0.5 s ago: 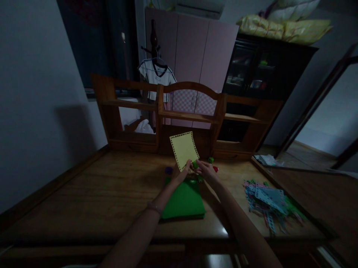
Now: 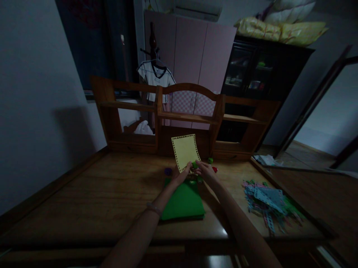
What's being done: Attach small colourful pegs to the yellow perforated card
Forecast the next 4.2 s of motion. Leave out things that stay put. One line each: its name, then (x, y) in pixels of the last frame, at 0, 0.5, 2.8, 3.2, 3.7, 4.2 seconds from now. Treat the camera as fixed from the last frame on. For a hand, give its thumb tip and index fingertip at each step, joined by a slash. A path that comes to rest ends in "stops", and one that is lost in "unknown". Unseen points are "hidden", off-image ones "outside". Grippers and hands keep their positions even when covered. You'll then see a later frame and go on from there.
yellow perforated card: (186, 152) hidden (179, 148) (184, 149) stops

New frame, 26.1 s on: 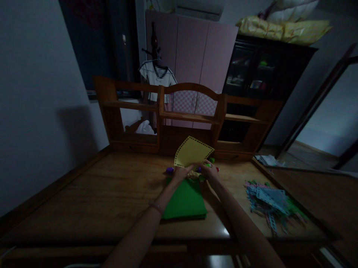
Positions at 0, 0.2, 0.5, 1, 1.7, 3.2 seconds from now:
right hand: (200, 165)/(201, 163) (201, 165)/(203, 165) (205, 163)/(209, 168) (204, 163)/(210, 167) (207, 162)/(212, 168) (199, 163)/(201, 165)

